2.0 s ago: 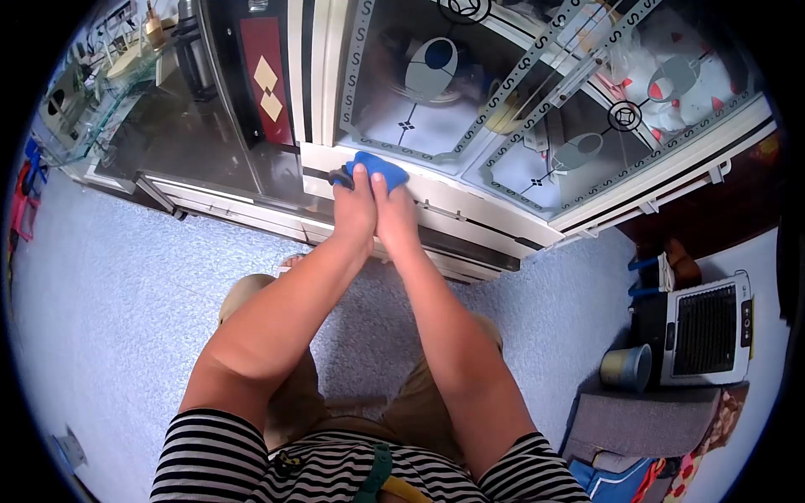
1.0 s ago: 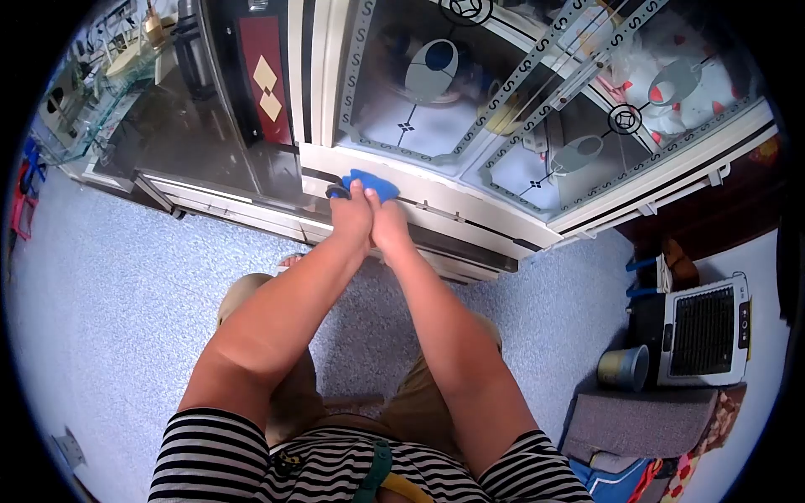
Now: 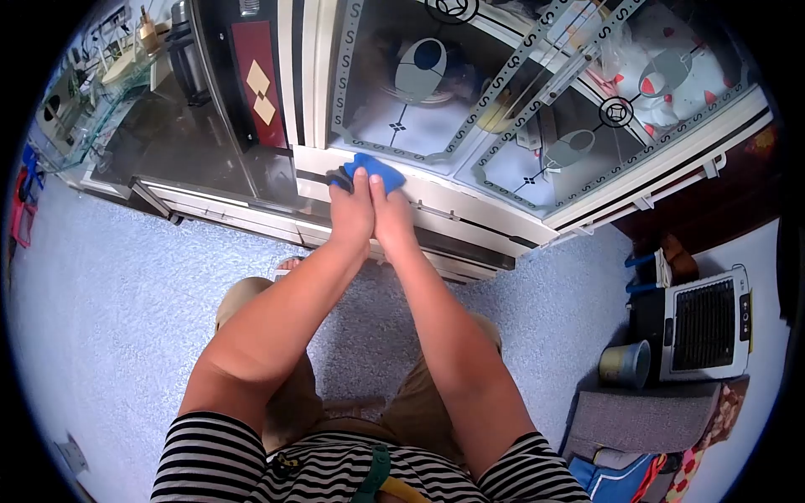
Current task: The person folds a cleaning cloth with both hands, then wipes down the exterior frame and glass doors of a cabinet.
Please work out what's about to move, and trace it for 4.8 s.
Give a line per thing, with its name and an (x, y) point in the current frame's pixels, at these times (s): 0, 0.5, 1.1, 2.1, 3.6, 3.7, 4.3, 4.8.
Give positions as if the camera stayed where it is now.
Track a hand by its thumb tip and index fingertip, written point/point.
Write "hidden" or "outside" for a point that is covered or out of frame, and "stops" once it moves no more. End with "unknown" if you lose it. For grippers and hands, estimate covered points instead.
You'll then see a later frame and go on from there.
left hand: (359, 168)/(346, 179) (354, 184)/(351, 199) (360, 178)/(355, 192) (354, 169)/(353, 181) (356, 176)/(351, 189) (355, 178)/(350, 190) (357, 174)/(343, 181) (361, 167)/(350, 177)

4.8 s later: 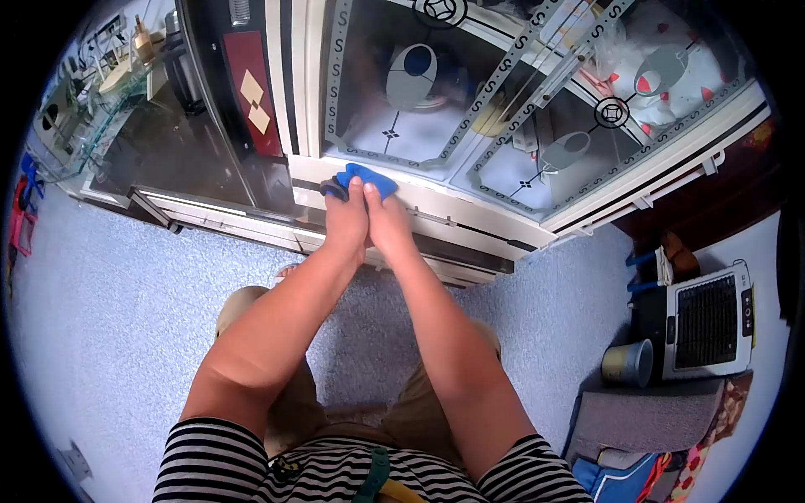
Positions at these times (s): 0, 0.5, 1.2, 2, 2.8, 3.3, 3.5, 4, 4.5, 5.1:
blue cleaning cloth: (362, 180) (363, 177) (363, 179) (362, 178) (458, 208) (412, 188) (416, 188) (490, 220) (687, 180) (606, 210)
left hand: (356, 175)/(346, 185) (356, 175)/(345, 182) (356, 176)/(346, 185) (358, 174)/(349, 186) (463, 206)/(452, 218) (407, 186)/(395, 200) (413, 186)/(405, 199) (474, 215)/(475, 218) (433, 211)/(440, 215) (429, 223)/(436, 228)
right hand: (369, 185)/(369, 203) (369, 183)/(371, 201) (372, 182)/(374, 205) (371, 180)/(375, 199) (471, 205)/(455, 227) (422, 190)/(410, 217) (423, 194)/(416, 214) (493, 218)/(501, 208) (683, 183)/(711, 183) (597, 208)/(625, 208)

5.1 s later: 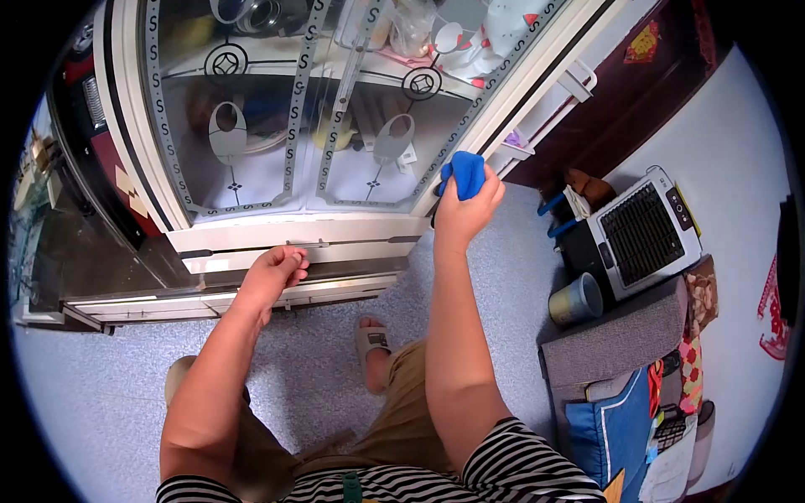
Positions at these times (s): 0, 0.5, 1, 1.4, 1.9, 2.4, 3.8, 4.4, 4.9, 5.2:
blue cleaning cloth: (463, 176) (479, 164) (461, 182) (442, 201) (473, 168) (434, 212) (438, 204) (454, 191) (442, 204) (464, 183)
left hand: (296, 253)/(306, 255) (287, 236)/(295, 234) (286, 238)/(282, 208) (287, 254)/(283, 217) (290, 253)/(284, 216) (290, 257)/(284, 217) (293, 255)/(286, 215) stops
right hand: (454, 178)/(482, 166) (471, 163)/(500, 155) (453, 184)/(481, 174) (436, 204)/(461, 191) (464, 166)/(494, 160) (429, 209)/(453, 203) (429, 204)/(455, 198) (444, 186)/(475, 187) (431, 201)/(461, 199) (454, 173)/(484, 180)

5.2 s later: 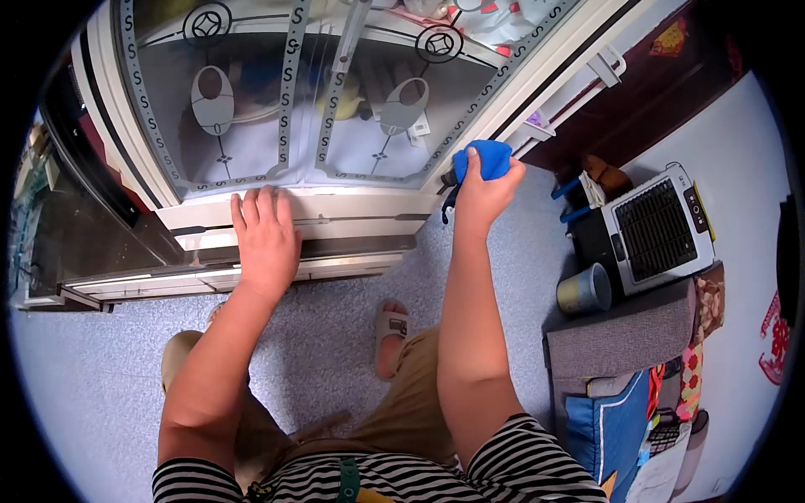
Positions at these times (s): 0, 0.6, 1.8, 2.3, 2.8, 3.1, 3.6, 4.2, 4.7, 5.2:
blue cleaning cloth: (482, 161) (444, 196) (431, 224) (405, 225) (394, 232) (380, 229) (362, 228) (362, 234) (326, 263) (163, 205)
right hand: (472, 149)/(504, 159) (432, 193)/(463, 190) (429, 208)/(433, 207) (411, 201)/(410, 211) (396, 208)/(405, 226) (385, 201)/(388, 219) (367, 200)/(371, 212) (367, 206)/(373, 225) (318, 246)/(319, 238) (352, 197)/(340, 190)

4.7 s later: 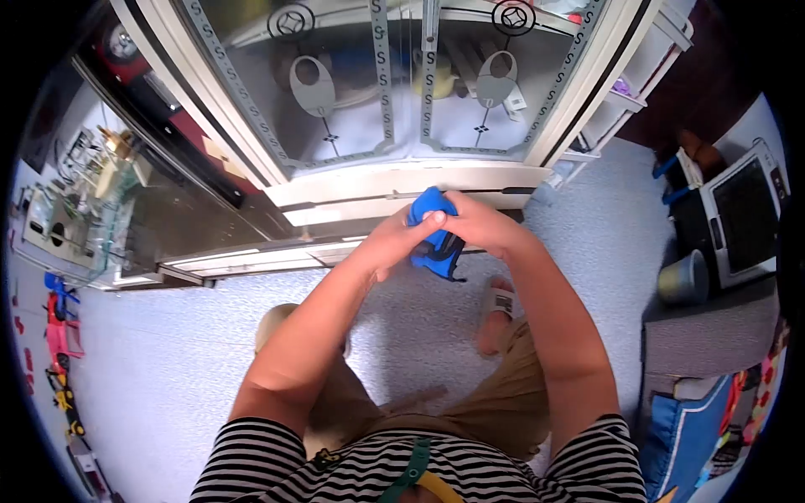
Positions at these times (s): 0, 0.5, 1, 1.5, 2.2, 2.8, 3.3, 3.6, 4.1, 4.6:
blue cleaning cloth: (435, 231) (271, 184) (258, 167) (273, 188) (280, 182) (362, 206) (363, 224) (361, 216) (371, 224) (423, 214)
left hand: (444, 213)/(434, 214) (255, 170)/(268, 171) (255, 161)/(243, 161) (268, 173)/(266, 171) (282, 174)/(266, 173) (356, 193)/(354, 190) (358, 211)/(362, 207) (354, 206)/(358, 197) (365, 212)/(370, 208) (419, 206)/(425, 212)
right hand: (427, 215)/(428, 209) (458, 167)/(446, 161) (449, 169)/(440, 170) (449, 175)/(441, 176) (452, 180)/(445, 182) (457, 176)/(450, 180) (454, 182)/(448, 185) (454, 183)/(447, 186) (446, 190)/(443, 194) (427, 234)/(445, 222)

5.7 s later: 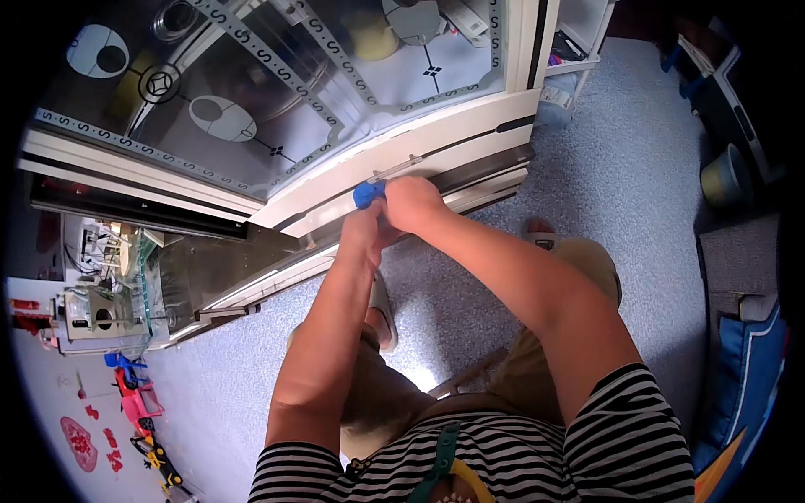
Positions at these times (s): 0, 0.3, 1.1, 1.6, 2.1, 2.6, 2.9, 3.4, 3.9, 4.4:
blue cleaning cloth: (369, 194) (406, 179) (459, 173) (375, 210) (429, 193) (470, 172) (407, 203) (305, 223) (291, 206) (315, 212)
left hand: (376, 199)/(390, 199) (415, 181)/(425, 189) (458, 196)/(438, 176) (364, 205)/(379, 209) (415, 184)/(412, 181) (426, 193)/(422, 195) (380, 186)/(398, 203) (284, 211)/(293, 208) (270, 198)/(282, 195) (298, 204)/(302, 209)
right hand: (385, 203)/(396, 202) (419, 187)/(432, 189) (469, 168)/(468, 176) (376, 206)/(378, 217) (428, 175)/(431, 186) (480, 155)/(485, 167) (410, 184)/(409, 198) (361, 242)/(370, 228) (390, 218)/(392, 213) (384, 237)/(386, 231)

